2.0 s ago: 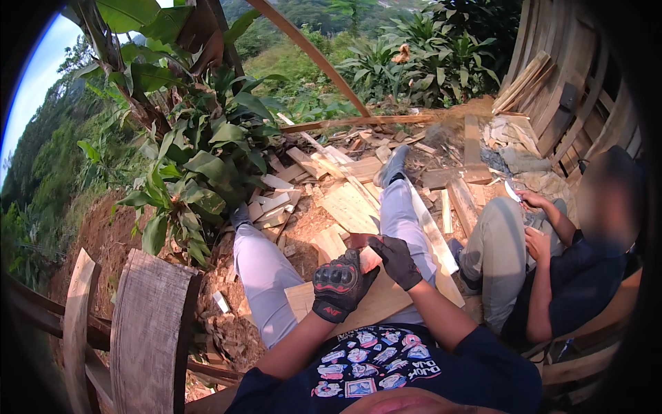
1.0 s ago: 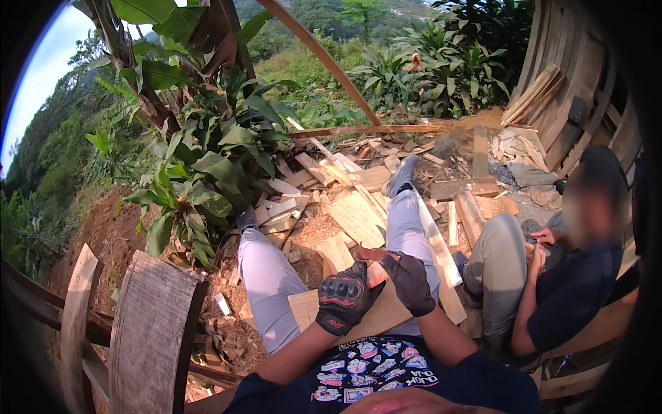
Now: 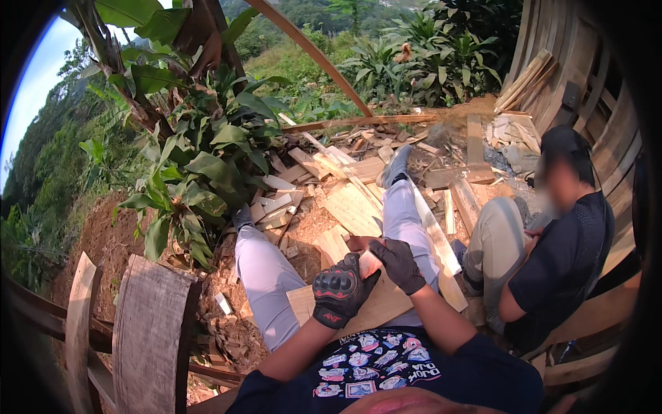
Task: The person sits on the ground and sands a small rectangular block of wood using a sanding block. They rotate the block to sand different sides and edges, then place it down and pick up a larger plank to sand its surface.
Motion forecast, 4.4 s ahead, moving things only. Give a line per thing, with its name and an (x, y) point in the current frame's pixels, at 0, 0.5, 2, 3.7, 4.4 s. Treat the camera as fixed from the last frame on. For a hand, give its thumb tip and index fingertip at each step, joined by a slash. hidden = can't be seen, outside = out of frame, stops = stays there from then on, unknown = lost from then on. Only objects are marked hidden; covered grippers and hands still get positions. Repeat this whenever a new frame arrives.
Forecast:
small reddish wood block: (368, 264) (369, 264) (353, 260) (313, 260) (310, 247)
folded sandpaper piece: (360, 243) (362, 243) (382, 244) (346, 252) (357, 249)
left hand: (378, 273)/(362, 265) (377, 270)/(360, 265) (360, 267)/(336, 257) (311, 257)/(286, 250) (294, 237)/(286, 236)
right hand: (375, 249)/(371, 247) (373, 249)/(366, 243) (382, 232)/(384, 243) (339, 236)/(338, 249) (357, 236)/(360, 245)

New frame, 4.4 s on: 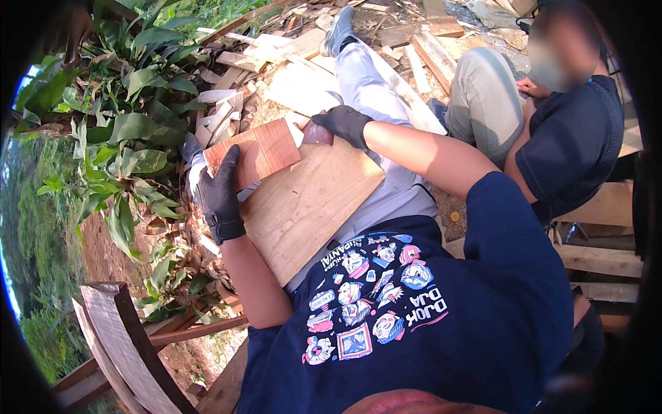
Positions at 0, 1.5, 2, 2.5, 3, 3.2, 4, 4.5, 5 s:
small reddish wood block: (254, 154) (250, 168) (249, 170) (251, 166) (255, 164) (251, 172) (288, 148) (287, 150) (320, 167)
folded sandpaper piece: (318, 134) (413, 214) (418, 200) (393, 192) (391, 199) (374, 153) (373, 140) stops
left hand: (230, 152)/(225, 153) (232, 169)/(219, 176) (227, 167)/(219, 171) (229, 167)/(220, 172) (236, 167)/(226, 169) (231, 169)/(224, 173) (269, 140)/(255, 150) (272, 143)/(258, 154) (324, 189)/(300, 168)
right hand: (313, 119)/(321, 128) (419, 209)/(418, 199) (424, 192)/(426, 182) (389, 186)/(391, 177) (393, 193)/(389, 188) (374, 148)/(377, 148) (371, 128)/(371, 138) (371, 130)/(375, 136) (367, 128)/(373, 129)

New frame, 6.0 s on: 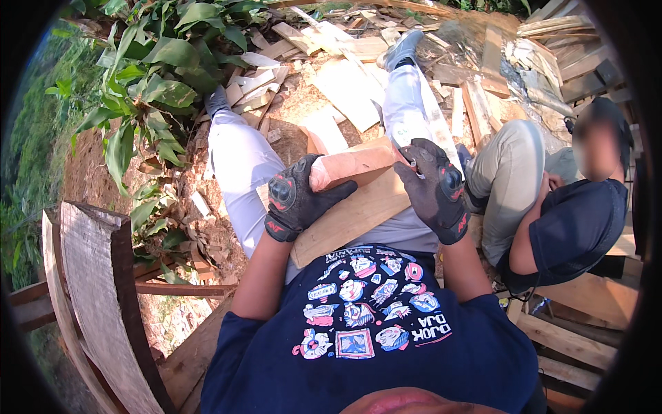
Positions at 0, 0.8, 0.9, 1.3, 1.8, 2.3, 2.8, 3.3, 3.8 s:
small reddish wood block: (354, 167) (351, 165) (350, 165) (370, 203) (375, 209) (304, 105) (296, 102) (303, 106) (310, 111)
folded sandpaper piece: (404, 157) (421, 120) (413, 128) (403, 165) hidden hidden hidden (414, 166) (414, 166)
left hand: (355, 188)/(339, 167) (350, 185)/(326, 165) (351, 190)/(329, 167) (344, 230)/(355, 204) (348, 238)/(370, 222) (271, 103)/(270, 102) (259, 101)/(267, 102) (269, 105)/(279, 107) (278, 106)/(286, 109)
right hand: (405, 167)/(406, 151) (422, 132)/(423, 116) (413, 145)/(418, 128) (410, 172)/(413, 151) (382, 180)/(405, 124) (405, 162)/(420, 136) (368, 145)/(382, 111) (338, 121)/(365, 75) (340, 129)/(387, 81)

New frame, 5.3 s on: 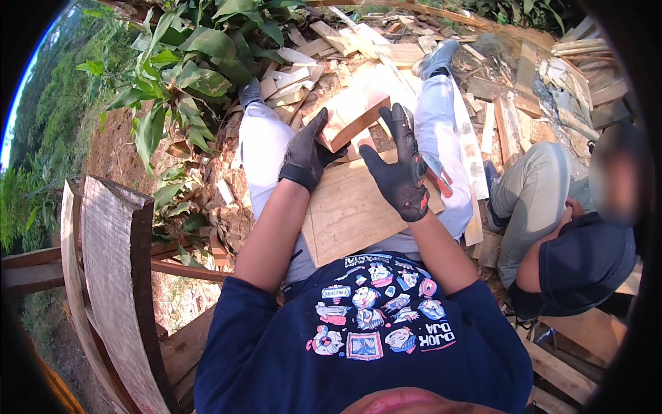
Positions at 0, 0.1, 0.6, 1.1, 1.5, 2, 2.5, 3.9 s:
small reddish wood block: (353, 117) (353, 119) (401, 182) (382, 194) (380, 201) (393, 196) (393, 200) (411, 185)
folded sandpaper piece: (438, 178) (435, 176) (425, 168) (403, 159) (394, 165) (395, 163) (388, 170) hidden
left hand: (322, 112)/(331, 113) (325, 114)/(331, 113) (393, 199)/(385, 155) (384, 219)/(374, 168) (384, 227)/(370, 180) (394, 214)/(384, 183) (392, 216)/(386, 182) (408, 200)/(392, 166)
right hand: (366, 150)/(396, 108) (394, 146)/(421, 111) (429, 187)/(428, 173) (418, 179)/(420, 165) (411, 194)/(405, 177) (413, 188)/(408, 173) (418, 190)/(405, 173) (423, 179)/(417, 164)

